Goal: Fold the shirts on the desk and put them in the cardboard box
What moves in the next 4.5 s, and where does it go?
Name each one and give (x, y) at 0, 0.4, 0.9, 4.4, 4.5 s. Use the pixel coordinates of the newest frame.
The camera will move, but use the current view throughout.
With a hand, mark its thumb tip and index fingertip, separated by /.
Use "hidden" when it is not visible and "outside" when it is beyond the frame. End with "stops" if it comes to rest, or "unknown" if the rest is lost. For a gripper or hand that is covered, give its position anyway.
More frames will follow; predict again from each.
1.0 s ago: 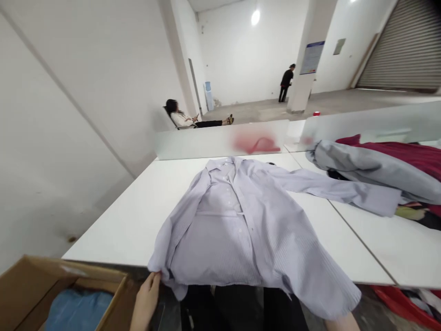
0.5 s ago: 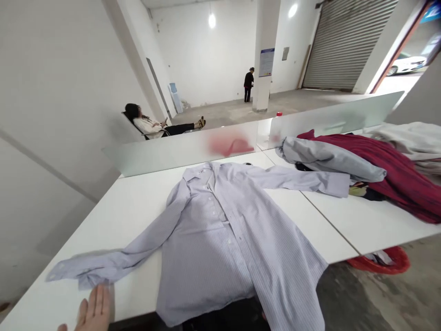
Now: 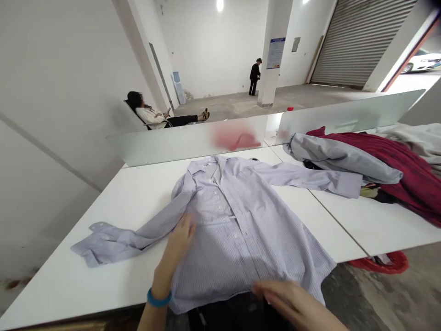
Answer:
lavender striped button-up shirt: (236, 225) (234, 223) (233, 223) (223, 216) (227, 217)
left hand: (196, 224)/(196, 214) (176, 193)/(170, 186) (188, 210)/(187, 202) (243, 254)/(242, 245) (234, 237)/(235, 229)
right hand: (265, 296)/(254, 282) (232, 255)/(229, 237) (251, 265)/(240, 251) (209, 167)/(210, 164) (215, 169)/(215, 166)

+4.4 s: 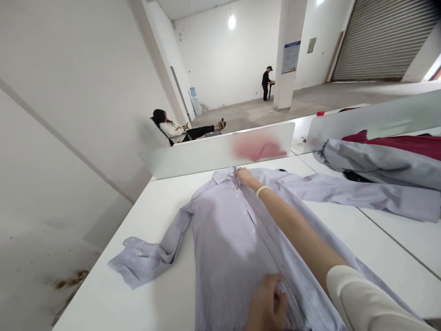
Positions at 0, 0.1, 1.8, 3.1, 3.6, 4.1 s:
lavender striped button-up shirt: (254, 234) (256, 233) (251, 241) hidden (256, 250) (247, 240)
left hand: (285, 285)/(282, 272) (272, 262)/(270, 251) outside (257, 273)/(250, 252) stops
right hand: (233, 178)/(233, 175) (239, 180)/(239, 177) (256, 242)/(247, 235) unknown

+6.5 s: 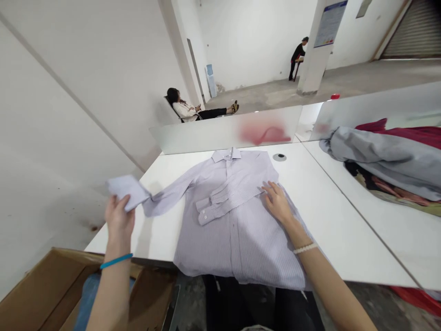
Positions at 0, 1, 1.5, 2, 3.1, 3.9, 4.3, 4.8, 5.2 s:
lavender striped button-up shirt: (233, 207) (237, 207) (232, 205) (226, 206) (229, 197) (234, 202) (232, 202) (229, 206) (227, 203)
right hand: (264, 194)/(260, 189) (292, 183)/(281, 183) (270, 189)/(267, 197) (239, 175)/(238, 174) (186, 163)/(188, 163) (188, 167)/(189, 162) (189, 165)/(191, 159) (200, 170)/(194, 165) (263, 217)/(257, 203)

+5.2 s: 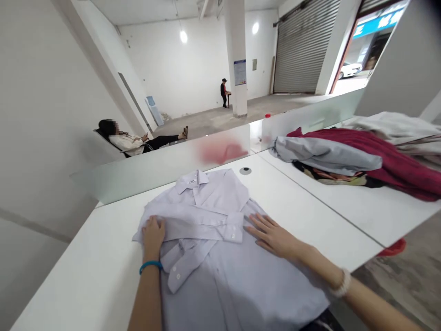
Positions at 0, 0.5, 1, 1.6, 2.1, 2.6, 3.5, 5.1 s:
lavender striped button-up shirt: (214, 244) (220, 255) (225, 256) (227, 270) (224, 273) (217, 252) (225, 269) (249, 302)
left hand: (163, 221)/(158, 217) (162, 319)/(155, 301) outside outside outside outside outside unknown
right hand: (259, 243)/(247, 229) (290, 255)/(281, 237) (297, 265)/(284, 245) (306, 267)/(290, 252) (310, 254)/(296, 248) (366, 285)/(349, 264) (336, 298)/(319, 264) outside/(396, 320)

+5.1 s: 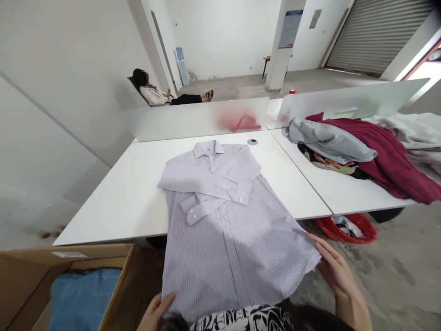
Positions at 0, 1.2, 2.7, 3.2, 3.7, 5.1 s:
lavender striped button-up shirt: (224, 211) (211, 167) (212, 168) (216, 180) (217, 186) (232, 192)
right hand: (314, 243)/(306, 236) (220, 180)/(220, 171) unknown

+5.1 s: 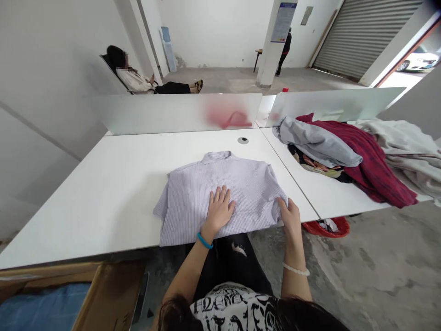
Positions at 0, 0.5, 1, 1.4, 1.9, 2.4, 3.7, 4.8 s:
lavender striped button-up shirt: (220, 198) (194, 194) (189, 202) (191, 203) (187, 210) (97, 302) outside hidden
left hand: (236, 201)/(232, 189) (157, 204)/(170, 197) (160, 210)/(155, 201) (170, 192)/(160, 197) (166, 194)/(170, 192) (7, 310)/(9, 291) outside (236, 214)/(241, 208)
right hand: (277, 195)/(274, 199) (172, 223)/(172, 217) (206, 238)/(200, 217) (214, 245)/(200, 225) (223, 243)/(204, 234) (178, 256)/(153, 279) (156, 260)/(149, 267) (326, 175)/(328, 168)

